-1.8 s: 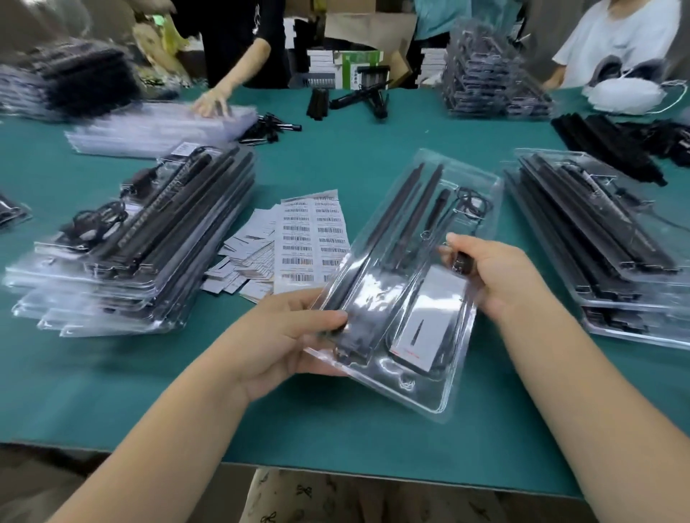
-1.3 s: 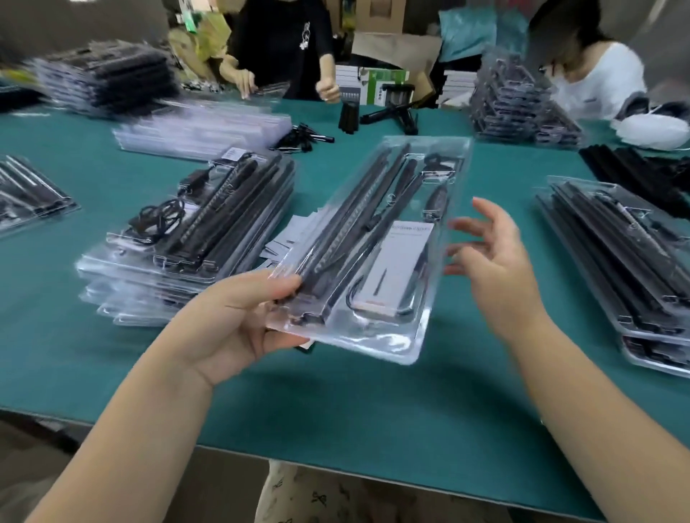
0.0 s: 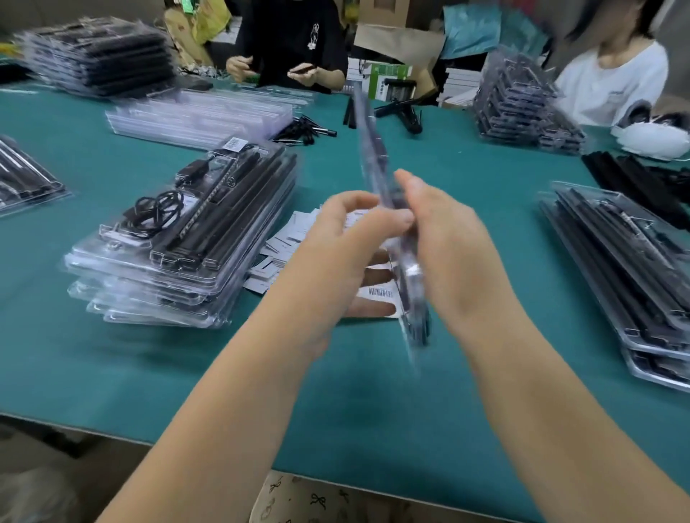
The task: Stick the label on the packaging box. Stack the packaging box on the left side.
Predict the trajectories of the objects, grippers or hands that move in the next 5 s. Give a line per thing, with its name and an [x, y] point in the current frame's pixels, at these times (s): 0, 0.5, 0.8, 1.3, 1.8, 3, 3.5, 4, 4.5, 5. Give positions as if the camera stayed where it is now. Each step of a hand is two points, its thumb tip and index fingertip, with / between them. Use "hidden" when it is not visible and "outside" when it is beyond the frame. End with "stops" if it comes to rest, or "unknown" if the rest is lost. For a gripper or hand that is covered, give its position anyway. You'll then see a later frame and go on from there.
clear blister pack with black rods and white card: [395, 221] [271, 189] [221, 193] [202, 203] [212, 205] [187, 199] [180, 193] [174, 191] stops
left hand: [412, 222]/[401, 207] [206, 159]/[238, 173] [148, 166]/[151, 172] [126, 184]/[132, 177] [156, 174]/[139, 161] [148, 201]/[136, 192] [141, 194]/[125, 199] [113, 152]/[82, 172] [419, 254]/[407, 229] [443, 304]/[439, 290]
right hand: [404, 179]/[363, 198] [314, 215]/[305, 217] [233, 205]/[290, 181] [203, 215]/[262, 196] [244, 217]/[272, 202] [182, 230]/[218, 231] [207, 212]/[243, 199] [284, 205]/[289, 204] [434, 238]/[425, 225] [622, 279]/[675, 248]

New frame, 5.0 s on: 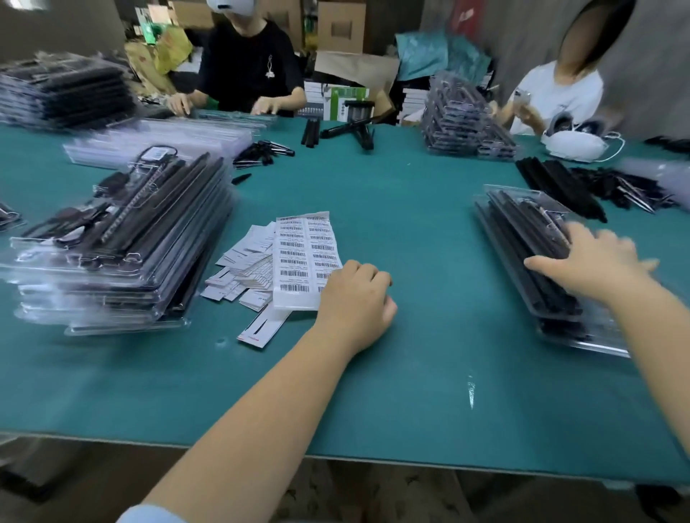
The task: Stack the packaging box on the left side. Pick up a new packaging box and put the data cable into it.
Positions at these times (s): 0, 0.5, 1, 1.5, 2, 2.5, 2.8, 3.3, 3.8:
clear blister pack with black rods: [544, 235] [540, 255] [441, 241] [365, 228] [348, 248] [347, 257] stops
black USB cable: hidden [673, 383] [550, 352] [483, 226] [431, 237] [435, 249] [375, 256] [380, 286] [350, 271]
left hand: [382, 294]/[380, 284] [469, 277]/[466, 282] [412, 263]/[422, 268] [345, 248]/[350, 248] [344, 269]/[327, 266] [336, 275]/[311, 255] [373, 261]/[364, 233] [380, 276]/[383, 289] [321, 246]/[338, 255]
right hand: [528, 260]/[568, 232] [496, 290]/[510, 278] [534, 374]/[556, 325] [499, 241]/[483, 229] [435, 233]/[424, 244] [440, 241]/[418, 245] [386, 260]/[380, 264] [362, 292]/[374, 250] [451, 345]/[451, 341]

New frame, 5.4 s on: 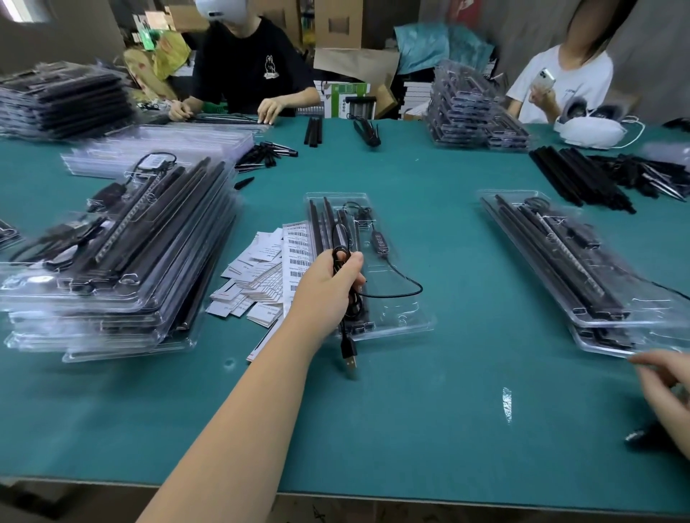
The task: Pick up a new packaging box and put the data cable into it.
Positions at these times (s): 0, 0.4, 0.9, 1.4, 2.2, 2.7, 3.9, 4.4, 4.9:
black USB cable: [349, 289] [351, 287] [354, 286] [373, 288] [362, 281] [356, 274] [339, 287] [376, 293] [385, 299]
left hand: [355, 249]/[358, 268] [352, 246]/[361, 270] [380, 270]/[369, 269] [375, 280]/[374, 290] [377, 264]/[372, 276] [348, 243]/[364, 252] [321, 235]/[350, 249] [417, 305]/[405, 281] [410, 299]/[417, 299]
right hand: [641, 386]/[628, 374] [617, 434]/[610, 419] [454, 307]/[453, 300] [412, 260]/[405, 251] [374, 293]/[362, 273] [368, 294]/[379, 276] [397, 311]/[402, 306] [401, 291]/[399, 273] [384, 288]/[389, 283]

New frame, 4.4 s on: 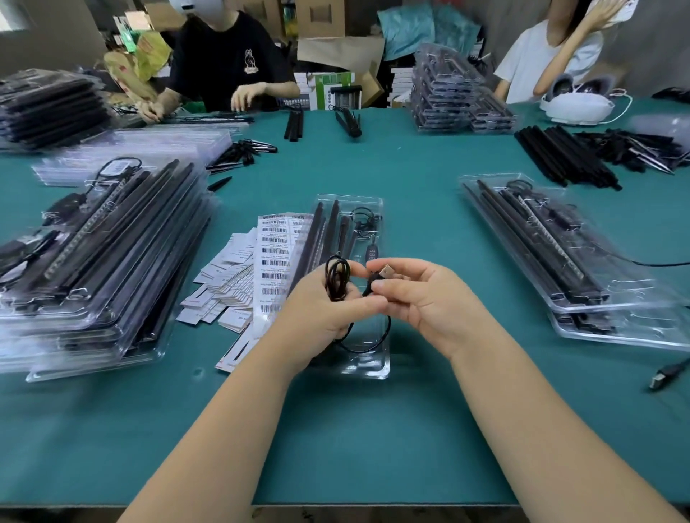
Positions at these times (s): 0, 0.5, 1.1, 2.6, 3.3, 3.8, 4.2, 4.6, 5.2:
black USB cable: [343, 291] [352, 297] [326, 283] [374, 270] [381, 288] [380, 289] [380, 294] [379, 291] [386, 260]
left hand: [384, 301]/[372, 277] [381, 295]/[385, 295] [346, 251]/[347, 276] [385, 249]/[366, 281] [391, 299]/[368, 296] [399, 310]/[377, 277] [402, 313]/[377, 276] [393, 309]/[377, 271] [387, 251]/[394, 256]
right hand: [370, 287]/[365, 269] [350, 286]/[351, 281] [354, 336]/[355, 324] [378, 278]/[381, 277] [408, 265]/[387, 285] [371, 304]/[363, 284] [374, 298]/[357, 293] [373, 295]/[357, 295] [395, 269]/[381, 267]

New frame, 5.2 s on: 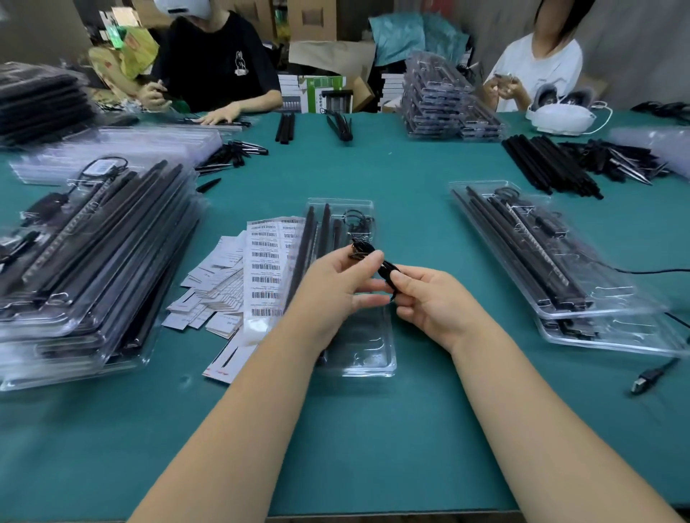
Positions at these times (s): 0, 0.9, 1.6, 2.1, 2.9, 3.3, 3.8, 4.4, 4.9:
black USB cable: [377, 265] [360, 278] [355, 275] [387, 261] [394, 265] [399, 269] [385, 279] [379, 276] [364, 284]
left hand: [378, 256]/[386, 262] [349, 244]/[366, 268] [355, 245]/[366, 270] [391, 285]/[374, 261] [388, 377]/[358, 286] [382, 322]/[361, 275] [375, 313]/[361, 278] [381, 324]/[363, 276] [372, 316]/[359, 275]
right hand: [386, 275]/[373, 273] [372, 285]/[365, 260] [369, 289]/[359, 280] [381, 278]/[375, 289] [392, 278]/[385, 296] [394, 283]/[382, 294] [362, 287]/[378, 308] [366, 288]/[401, 252] [369, 287]/[361, 259]

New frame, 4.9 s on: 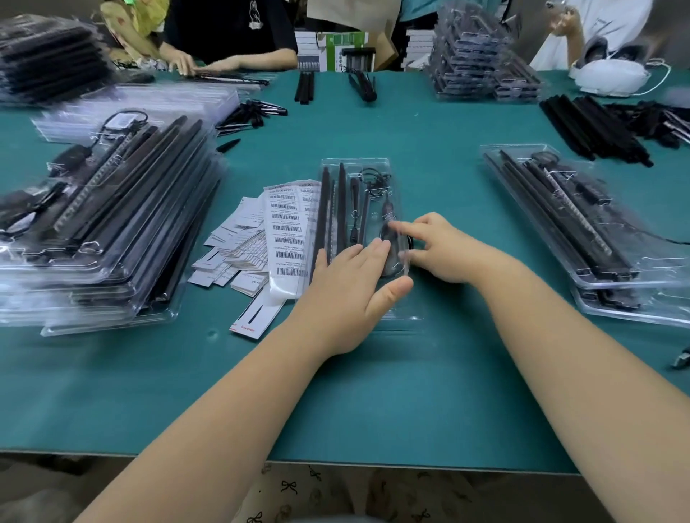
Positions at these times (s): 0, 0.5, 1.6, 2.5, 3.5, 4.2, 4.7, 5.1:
black USB cable: [390, 248] [396, 269] [393, 266] [393, 261] [400, 252] [394, 248] [394, 240] [386, 250]
left hand: [403, 277]/[386, 238] [423, 304]/[392, 242] [397, 314]/[387, 254] [397, 302]/[388, 251] [398, 290]/[384, 251] [389, 273]/[370, 240] [388, 271]/[367, 238] [392, 277]/[372, 239]
right hand: [395, 251]/[387, 223] [391, 245]/[380, 239] [401, 268]/[400, 242] [414, 252]/[410, 247] [403, 271]/[394, 267] [371, 259]/[405, 250] [369, 240]/[409, 245] [381, 244]/[405, 215]

